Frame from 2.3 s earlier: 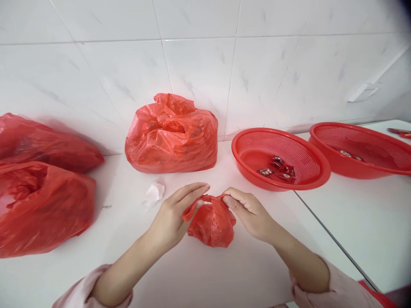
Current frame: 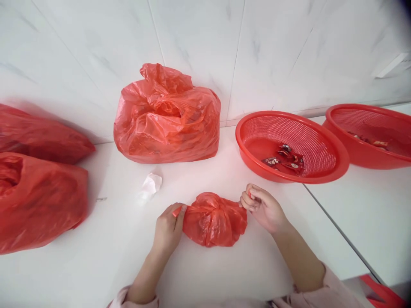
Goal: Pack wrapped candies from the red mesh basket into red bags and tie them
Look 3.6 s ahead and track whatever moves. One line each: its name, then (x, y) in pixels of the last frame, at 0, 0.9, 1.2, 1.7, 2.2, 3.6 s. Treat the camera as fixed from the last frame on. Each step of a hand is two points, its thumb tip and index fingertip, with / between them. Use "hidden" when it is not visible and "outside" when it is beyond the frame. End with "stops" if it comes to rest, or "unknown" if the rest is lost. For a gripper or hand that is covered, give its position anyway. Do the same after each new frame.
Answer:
small red plastic bag: (214, 221) (223, 239) (220, 234) (212, 228) (213, 228) (201, 227)
left hand: (183, 207)/(189, 214) (230, 222)/(235, 215) (215, 203)/(214, 224) (214, 216)/(221, 215) (207, 210)/(208, 201) (179, 207)/(182, 208)
right hand: (248, 190)/(256, 201) (209, 212)/(207, 216) (208, 200)/(205, 196) (232, 219)/(230, 218) (217, 205)/(210, 200) (218, 221)/(215, 223)

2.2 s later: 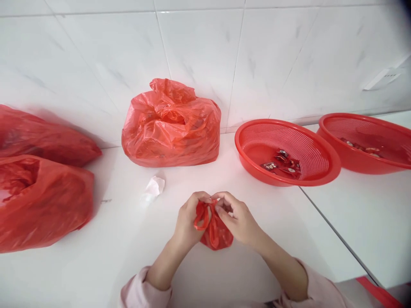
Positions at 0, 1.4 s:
small red plastic bag: (215, 227) (203, 226)
left hand: (208, 210)/(210, 201) (184, 205)/(186, 206)
right hand: (218, 206)/(211, 201) (219, 222)/(216, 224)

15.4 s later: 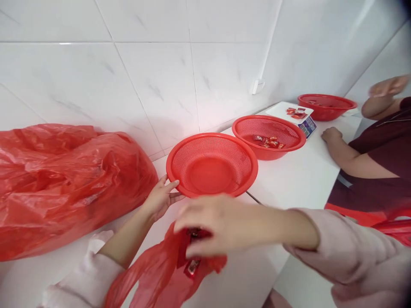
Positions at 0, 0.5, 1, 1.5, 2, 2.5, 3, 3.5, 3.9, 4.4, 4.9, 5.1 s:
small red plastic bag: (170, 267) (170, 267) (170, 267) (190, 264) (146, 293) outside outside hidden hidden outside outside outside
red mesh basket: (212, 166) (206, 163) (268, 157) stops
red mesh basket: (268, 137) (275, 132) (268, 87) (200, 167) (188, 178) stops
handful of dark red wrapped candies: (195, 250) (195, 250) (195, 250) (195, 250) (185, 264) (178, 281) outside hidden hidden hidden hidden hidden
left hand: (181, 181)/(179, 174) (173, 176)/(169, 167) (215, 160)/(208, 153) (155, 306)/(152, 285) outside/(101, 284) outside unknown
right hand: (194, 233)/(185, 219) (282, 145)/(279, 140) (290, 145)/(276, 139) (224, 188)/(215, 188) (198, 272)/(184, 241) (216, 258)/(225, 253) unknown

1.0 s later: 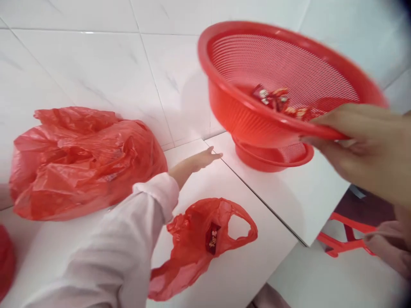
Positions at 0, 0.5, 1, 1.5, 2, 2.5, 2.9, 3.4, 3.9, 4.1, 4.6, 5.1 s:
small red plastic bag: (200, 242) (193, 249) (149, 273) (147, 286) outside hidden hidden hidden hidden outside (111, 302) outside
red mesh basket: (289, 86) (210, 160) (202, 167) stops
handful of dark red wrapped candies: (213, 238) (213, 238) (190, 245) (183, 258) (149, 294) hidden hidden hidden hidden hidden hidden hidden
left hand: (225, 155)/(218, 148) (163, 274)/(161, 257) (117, 276)/(120, 247) outside/(104, 271) unknown
right hand: (304, 143)/(291, 138) (231, 183)/(222, 182) (200, 255)/(189, 226) (218, 245)/(227, 242) unknown

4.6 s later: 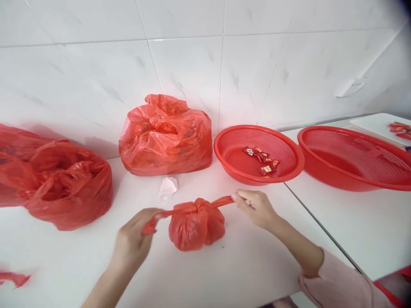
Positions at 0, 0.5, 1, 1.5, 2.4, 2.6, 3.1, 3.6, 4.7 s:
small red plastic bag: (196, 224) (197, 229) (215, 243) (213, 240) (211, 227) (214, 224) (209, 232) (204, 249) (203, 239)
left hand: (166, 218)/(177, 210) (188, 203)/(199, 207) (205, 212)/(198, 216) (204, 206)/(207, 212) (205, 217)/(209, 219) (211, 224)/(214, 223) (202, 219)/(202, 216) (198, 223)/(203, 221) (183, 219)/(183, 235)
right hand: (228, 200)/(239, 211) (203, 208)/(214, 211) (187, 216)/(200, 213) (208, 197)/(204, 199) (231, 228)/(250, 234) (231, 217)/(227, 215) (208, 216)/(206, 212) (207, 221)/(203, 222) (219, 220)/(218, 225)

